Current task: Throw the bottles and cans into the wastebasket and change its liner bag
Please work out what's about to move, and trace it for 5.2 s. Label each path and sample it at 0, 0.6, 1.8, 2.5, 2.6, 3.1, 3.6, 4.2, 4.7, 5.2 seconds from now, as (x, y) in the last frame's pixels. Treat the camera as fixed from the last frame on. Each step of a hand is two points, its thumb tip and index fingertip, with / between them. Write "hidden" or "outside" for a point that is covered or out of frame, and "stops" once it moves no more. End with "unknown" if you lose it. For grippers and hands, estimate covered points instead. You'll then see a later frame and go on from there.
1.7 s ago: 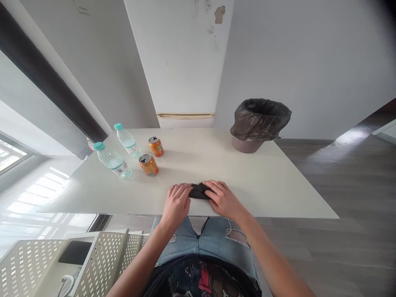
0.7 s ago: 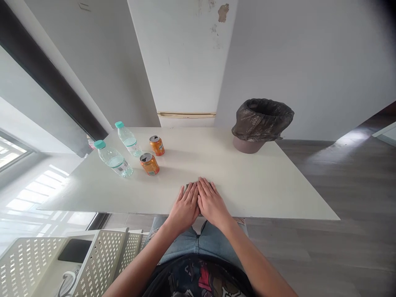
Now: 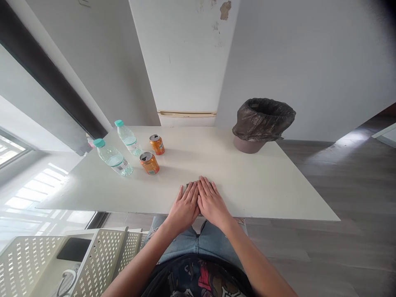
folded black trash bag: hidden (195, 190) (287, 184) (292, 189) stops
mauve wastebasket: (254, 136) (254, 136) (254, 136) (254, 136) (254, 136) (254, 136) (254, 136) (254, 136) (246, 140) (210, 153)
translucent black liner bag: (264, 120) (264, 120) (264, 120) (264, 120) (264, 120) (264, 120) (264, 120) (261, 120) (251, 123) (210, 135)
left hand: (198, 204)/(201, 186) (193, 200)/(195, 184) (186, 196)/(191, 191) (186, 197)/(191, 193) stops
right hand: (200, 195)/(197, 181) (201, 196)/(197, 182) (277, 185)/(281, 182) (232, 182)/(235, 189) (231, 182)/(235, 189) (232, 181)/(235, 189) (232, 181)/(235, 188) (263, 132)/(279, 116) (253, 122)/(255, 122) (214, 137)/(213, 135)

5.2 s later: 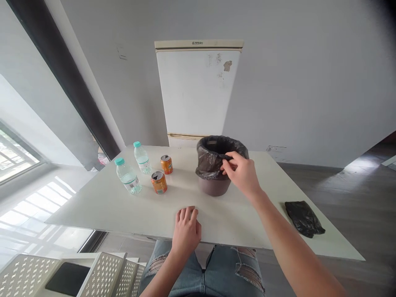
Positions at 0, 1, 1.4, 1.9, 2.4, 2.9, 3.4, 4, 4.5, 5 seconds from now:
mauve wastebasket: (218, 175) (204, 175) stops
translucent black liner bag: (218, 158) (206, 163) stops
clear bottle with teal cap: (128, 177) (128, 177) (128, 177) (128, 177) (128, 177) (121, 163) (212, 131) (214, 144) (215, 153) (215, 153)
clear bottle with teal cap: (142, 158) (142, 158) (142, 158) (142, 158) (142, 158) (142, 158) (142, 158) (142, 158) (142, 158) (161, 134)
left hand: (193, 222)/(198, 215) (192, 221)/(198, 216) (192, 221)/(198, 216) (177, 203)/(178, 200) (128, 161)/(103, 155) (125, 157)/(110, 154) (216, 119)/(207, 113) (211, 158)/(212, 151) (185, 130)/(180, 127) unknown
right hand: (223, 161)/(222, 159) (233, 177)/(233, 174) (231, 180)/(229, 179) stops

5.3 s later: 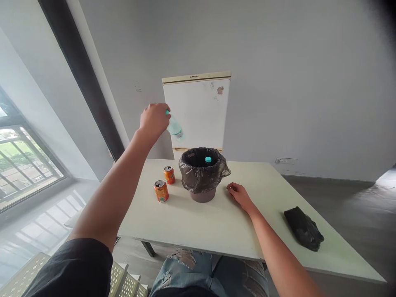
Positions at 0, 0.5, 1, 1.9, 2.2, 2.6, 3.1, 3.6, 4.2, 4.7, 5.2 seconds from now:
clear bottle with teal cap: (174, 126) (197, 158) stops
orange drink can: (161, 191) (161, 191) (161, 191) (171, 151) (200, 158) hidden hidden hidden hidden hidden hidden
orange drink can: (169, 175) (169, 175) (169, 175) (169, 175) (169, 175) (169, 175) (170, 174) (165, 142) (195, 156) (206, 164) (206, 164)
left hand: (167, 117)/(170, 113) (197, 151)/(201, 148) (191, 147)/(192, 143) (171, 146)/(162, 140) (203, 152)/(199, 148) (199, 156)/(199, 155) (174, 165)/(165, 161) (170, 144)/(157, 139) (198, 162)/(198, 151) (181, 154)/(177, 156) (180, 168)/(179, 174)
right hand: (228, 188)/(227, 190) (229, 188)/(227, 190) (229, 188)/(227, 190) (229, 189)/(227, 189) (229, 189)/(227, 190) (229, 189)/(227, 190) (229, 189)/(227, 190) (229, 189)/(227, 190) (229, 189)/(228, 190) (225, 186)/(227, 189) (226, 168)/(228, 173)

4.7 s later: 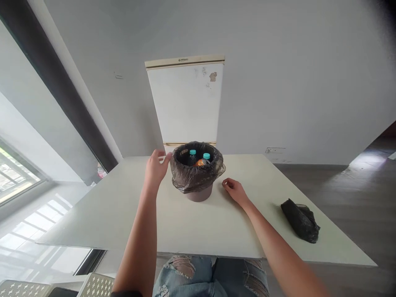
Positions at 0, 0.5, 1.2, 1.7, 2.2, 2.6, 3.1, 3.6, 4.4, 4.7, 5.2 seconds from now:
translucent black liner bag: (197, 172) (195, 167) (193, 141) (195, 149) (195, 146) (197, 147) (197, 149) (198, 139) (201, 144) (200, 146) (197, 146)
left hand: (172, 152)/(168, 154) (171, 169)/(171, 175) (154, 131)/(154, 136) (166, 159)/(165, 159) (167, 137)/(170, 135) (162, 139)/(161, 135) (175, 145)/(176, 141) (186, 132)/(186, 139) (200, 143)/(201, 146) (199, 146)/(203, 145) (191, 137)/(192, 137)
right hand: (222, 183)/(223, 187) (223, 166)/(225, 171) (237, 123)/(242, 131) (225, 149)/(227, 140) (218, 137)/(220, 137) (234, 134)/(234, 134) (223, 148)/(213, 141) (215, 126)/(215, 139) (202, 139)/(205, 141) (200, 153)/(198, 145) (200, 147)/(205, 146)

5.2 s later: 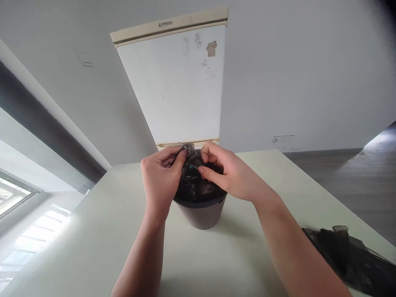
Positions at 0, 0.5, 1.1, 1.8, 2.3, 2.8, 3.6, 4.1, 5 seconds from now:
translucent black liner bag: (197, 178) (203, 183) (203, 174) (200, 177) (200, 180) (200, 182) (201, 176) (199, 176) (242, 144)
left hand: (186, 151)/(188, 149) (197, 161)/(208, 163) (198, 157)/(199, 159) (195, 157)/(194, 157) (198, 159)/(193, 176) (195, 157)/(200, 164) (169, 154)/(173, 155) (186, 148)/(185, 144) (188, 148)/(195, 146)
right hand: (202, 169)/(211, 167) (202, 158)/(201, 166) (209, 143)/(220, 148) (202, 167)/(212, 160) (210, 162)/(203, 170) (201, 160)/(206, 173) (227, 155)/(233, 170) (206, 151)/(202, 159) (313, 122)/(289, 130)

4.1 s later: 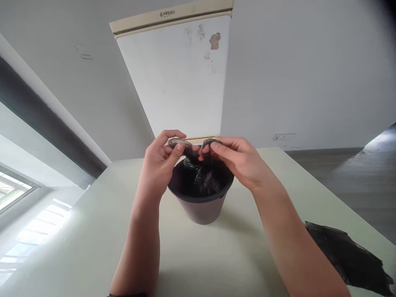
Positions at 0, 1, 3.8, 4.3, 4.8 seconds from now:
folded black trash bag: (346, 258) (346, 258) (146, 170) (172, 167) (210, 151)
translucent black liner bag: (200, 171) (245, 137) hidden (263, 247) (263, 247)
left hand: (187, 142)/(186, 138) (190, 141)/(197, 140) (129, 138)/(142, 153) (153, 137)/(160, 153) (158, 135)/(171, 145)
right hand: (208, 145)/(204, 153) (323, 113)/(296, 122) unknown

